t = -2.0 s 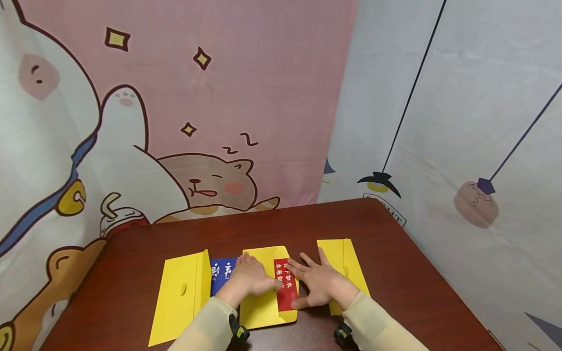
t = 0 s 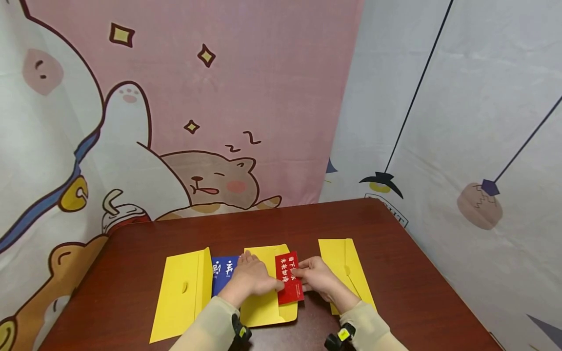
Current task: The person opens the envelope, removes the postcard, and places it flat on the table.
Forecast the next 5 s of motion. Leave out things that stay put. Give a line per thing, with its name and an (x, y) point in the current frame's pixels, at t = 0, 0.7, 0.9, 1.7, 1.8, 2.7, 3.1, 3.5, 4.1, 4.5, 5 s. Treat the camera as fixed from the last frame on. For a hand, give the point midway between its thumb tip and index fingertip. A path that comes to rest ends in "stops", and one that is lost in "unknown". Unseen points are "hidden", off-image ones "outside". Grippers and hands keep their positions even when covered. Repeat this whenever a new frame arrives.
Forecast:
red postcard: (288, 279) (292, 279) (294, 278) (303, 276) (304, 277) (315, 273) (319, 272) (321, 275) (316, 276) (311, 277) (309, 279)
right hand: (296, 272) (302, 270) (305, 269) (315, 267) (317, 266) (326, 265) (330, 265) (333, 266) (328, 268) stops

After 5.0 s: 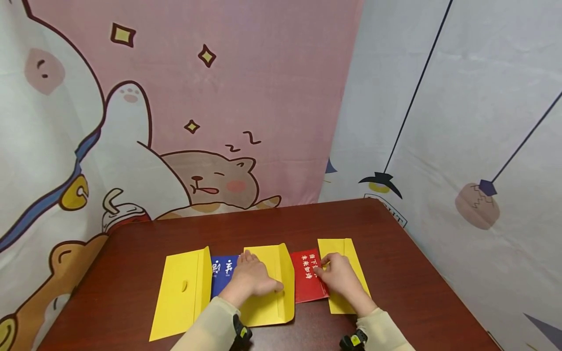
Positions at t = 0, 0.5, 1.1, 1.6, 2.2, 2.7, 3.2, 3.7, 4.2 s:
yellow envelope: (342, 250) (342, 250) (342, 250) (342, 250) (345, 277) stops
left hand: (275, 272) (275, 272) (276, 272) (287, 259) (342, 273) (343, 278) (343, 278) (344, 279) (353, 275)
right hand: (323, 269) (323, 271) (333, 266) (352, 258) (352, 275) (355, 281) (358, 280) (371, 276) (379, 277)

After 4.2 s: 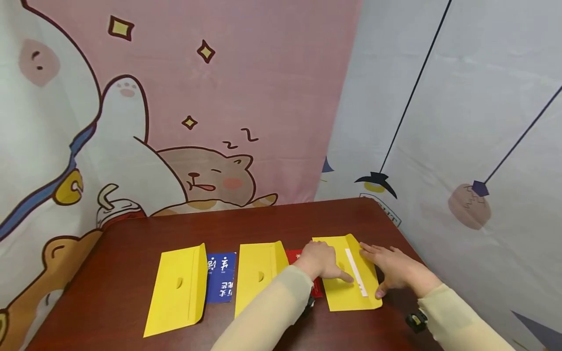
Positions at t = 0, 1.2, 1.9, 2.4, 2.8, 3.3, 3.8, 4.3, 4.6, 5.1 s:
white postcard: (357, 272) (357, 272) (357, 272) (357, 272) (352, 261) (353, 262) (353, 263) (352, 263) (357, 264) (361, 268)
left hand: (348, 273) (358, 268) (357, 266) unknown
right hand: (373, 275) (374, 277) (371, 275) (367, 272) (361, 272) (361, 275) (361, 276) (360, 275) (365, 275) (372, 274)

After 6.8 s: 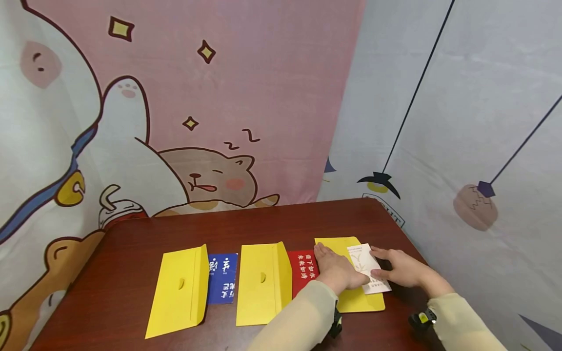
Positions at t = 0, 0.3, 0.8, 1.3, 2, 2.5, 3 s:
white postcard: (368, 268) (369, 269) (369, 268) (372, 268) (381, 265) (394, 264) (399, 266)
right hand: (377, 265) (377, 256) (380, 256) (384, 256) (397, 253) (410, 251) (415, 253)

